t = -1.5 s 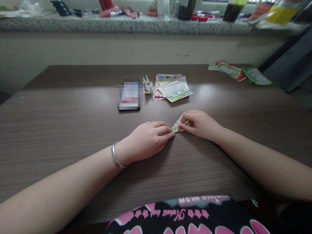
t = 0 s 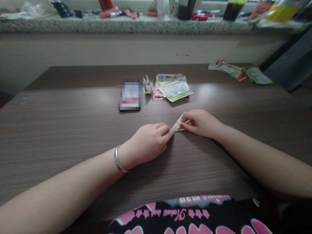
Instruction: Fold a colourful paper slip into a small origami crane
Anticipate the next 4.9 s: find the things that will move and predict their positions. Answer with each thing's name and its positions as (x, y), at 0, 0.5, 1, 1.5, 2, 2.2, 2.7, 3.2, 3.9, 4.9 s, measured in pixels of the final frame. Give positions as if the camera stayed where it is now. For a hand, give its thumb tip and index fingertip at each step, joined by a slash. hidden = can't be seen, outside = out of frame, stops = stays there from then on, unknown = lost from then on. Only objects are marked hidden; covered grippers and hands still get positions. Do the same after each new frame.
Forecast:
colourful folded paper slip: (181, 123) (181, 121) (179, 123) (178, 125) stops
right hand: (181, 125)/(184, 126) (182, 130)/(184, 132) (177, 133)/(179, 134) (177, 130)/(179, 129) stops

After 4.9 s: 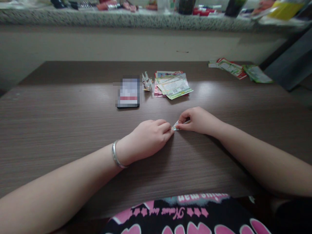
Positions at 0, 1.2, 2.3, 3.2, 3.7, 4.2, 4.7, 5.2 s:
colourful folded paper slip: (177, 125) (177, 118) (177, 118) (178, 117) (178, 117) (179, 118) stops
left hand: (168, 137)/(172, 133) (170, 144)/(175, 129) (169, 140)/(178, 130) (164, 140)/(172, 135) (162, 140)/(172, 135) (161, 141)/(169, 138) (163, 140)/(169, 138) (165, 138)/(172, 135)
right hand: (176, 127)/(179, 126) (178, 121)/(180, 119) (181, 117)/(183, 117) (181, 132)/(179, 132) (181, 134)/(177, 132) (190, 127)/(190, 128) (199, 123)/(194, 125) (192, 125)/(197, 126)

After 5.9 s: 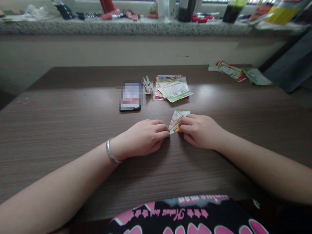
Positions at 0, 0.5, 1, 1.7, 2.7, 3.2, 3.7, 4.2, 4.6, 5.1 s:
colourful folded paper slip: (178, 120) (178, 120) (171, 125) (173, 130) (174, 130) (176, 127) (172, 126) stops
left hand: (164, 140)/(170, 138) (163, 135)/(172, 135) (169, 133)/(170, 117) (166, 137)/(169, 115) (169, 133)/(167, 129) (167, 135)/(169, 134) (165, 132)/(164, 130) (165, 133)/(169, 123) (167, 139)/(168, 124) (168, 136)/(171, 129)
right hand: (184, 133)/(182, 134) (186, 121)/(186, 120) (177, 126)/(173, 118) (181, 127)/(179, 125) (179, 129)/(174, 122) (182, 127)/(184, 123) (186, 125)/(187, 125) (186, 133)/(185, 131) (182, 140)/(181, 134) (182, 135)/(179, 134)

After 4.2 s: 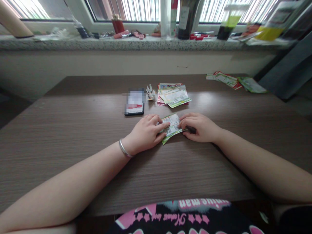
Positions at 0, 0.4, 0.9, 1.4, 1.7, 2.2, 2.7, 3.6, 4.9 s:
left hand: (166, 134)/(170, 125) (168, 139)/(169, 125) (168, 136)/(172, 130) (169, 138)/(176, 132) (170, 138)/(176, 131) (171, 139)/(177, 137) (171, 139)/(178, 137) (171, 143)/(178, 138) (170, 143)/(179, 136)
right hand: (185, 134)/(183, 132) (181, 139)/(180, 135) (181, 135)/(179, 135) (181, 130)/(179, 131) (179, 130)/(179, 130) (181, 127)/(180, 127) (181, 126)/(181, 125) (181, 127)/(180, 126) (183, 121)/(184, 115)

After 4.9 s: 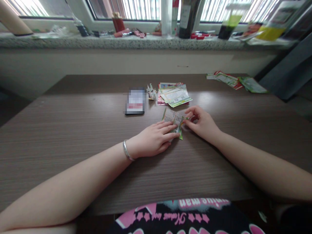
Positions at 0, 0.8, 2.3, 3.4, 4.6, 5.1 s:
left hand: (170, 143)/(180, 135) (171, 144)/(177, 134) (174, 132)/(173, 118) (173, 139)/(176, 122) (173, 126)/(172, 125) (171, 125)/(172, 125)
right hand: (184, 121)/(185, 115) (185, 127)/(182, 123) (180, 130)/(179, 128) (179, 128)/(179, 127) (178, 128)/(179, 128) (180, 126)/(180, 126)

